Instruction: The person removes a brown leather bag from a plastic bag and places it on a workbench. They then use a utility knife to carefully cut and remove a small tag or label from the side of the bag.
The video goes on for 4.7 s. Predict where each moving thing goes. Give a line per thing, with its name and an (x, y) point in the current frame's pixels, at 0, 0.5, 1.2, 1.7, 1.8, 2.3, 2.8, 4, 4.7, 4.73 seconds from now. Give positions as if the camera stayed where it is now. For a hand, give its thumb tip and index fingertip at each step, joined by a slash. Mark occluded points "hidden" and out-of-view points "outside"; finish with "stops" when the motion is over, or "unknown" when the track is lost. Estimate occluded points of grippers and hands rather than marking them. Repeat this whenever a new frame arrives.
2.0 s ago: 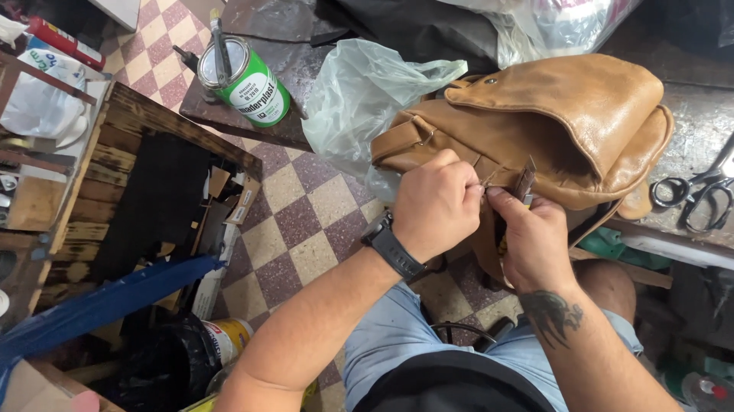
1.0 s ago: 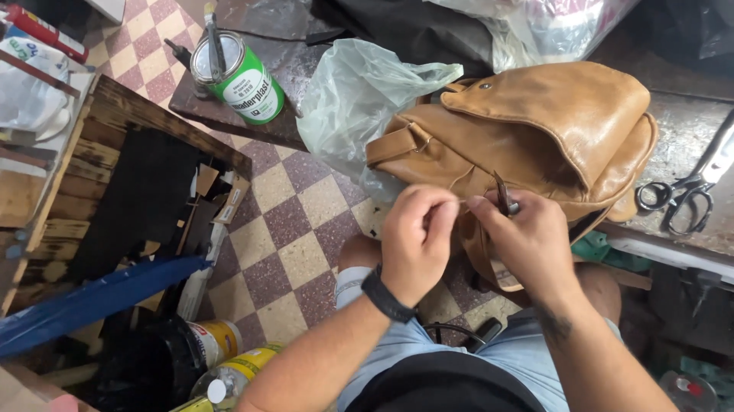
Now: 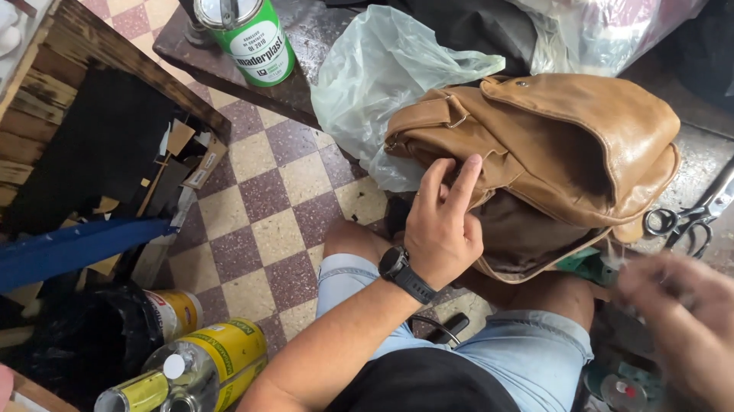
brown leather bag: (537, 162) (548, 158) (548, 154) (552, 163) (553, 165) (604, 143) outside (497, 95) (491, 92) (490, 93)
yellow and black utility knife: (665, 286) (539, 199) (535, 197) (605, 179) (689, 182) hidden hidden outside stops
white lighter: hidden hidden hidden hidden hidden hidden hidden (588, 198) (544, 176) (543, 176)
left hand: (454, 211)/(475, 161) (485, 201)/(490, 169) (493, 185)/(496, 174) (506, 180)/(512, 174) (497, 176)/(502, 172) (558, 61)/(555, 56) outside (503, 152)/(502, 147) (495, 160)/(502, 156) (494, 160)/(502, 156)
right hand: (625, 278)/(617, 294) (514, 193)/(524, 157) (564, 189)/(558, 176) (581, 175)/(570, 170) (667, 170)/(669, 156) (731, 194)/outside outside (581, 192)/(577, 150) (535, 180)/(541, 159) (535, 179)/(541, 158)

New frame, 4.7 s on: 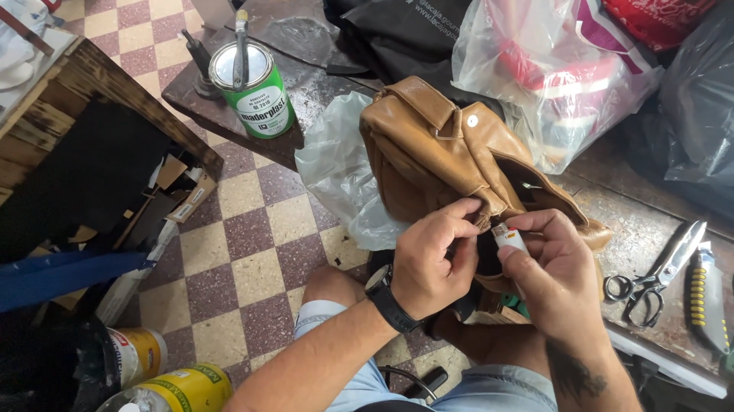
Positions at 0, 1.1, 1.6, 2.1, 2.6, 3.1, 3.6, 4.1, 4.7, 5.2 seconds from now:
white lighter: (512, 246) (524, 252) (517, 243) (511, 243) (511, 243) (526, 265) (519, 279) (531, 263) (509, 243) (514, 251)
left hand: (468, 231)/(474, 229) (459, 239)/(473, 235) (458, 239)/(473, 234) (457, 240)/(471, 237) (458, 242)/(473, 239) (448, 240)/(482, 227) (449, 235)/(469, 208) (464, 224)/(484, 199) (471, 223)/(488, 196) (475, 224)/(486, 201)
right hand: (505, 249)/(510, 229) (517, 247)/(517, 215) (513, 245)/(499, 221) (505, 246)/(508, 227) (507, 245)/(510, 228) (516, 254)/(524, 225) (516, 264)/(511, 267) (530, 248)/(519, 220) (502, 238)/(512, 221) (511, 238)/(521, 220)

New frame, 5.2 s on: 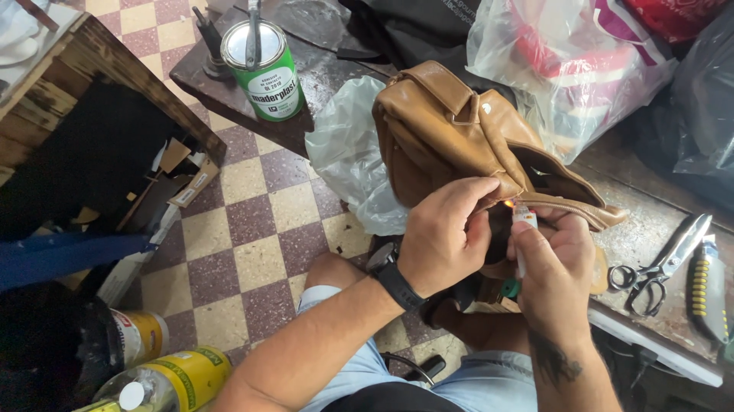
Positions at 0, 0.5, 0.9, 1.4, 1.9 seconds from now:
brown leather bag: (479, 162) (478, 166) (482, 171) (491, 176) (493, 183)
white lighter: (524, 236) (564, 235) (564, 244) (569, 244) (573, 248)
left hand: (488, 208)/(501, 185) (500, 228)/(487, 229) (503, 205)/(509, 202) (519, 206)/(525, 202) (473, 173)/(473, 180)
right hand: (522, 223)/(533, 206) (536, 205)/(534, 231) (533, 219)/(535, 244) (537, 216)/(536, 240) (540, 220)/(545, 244)

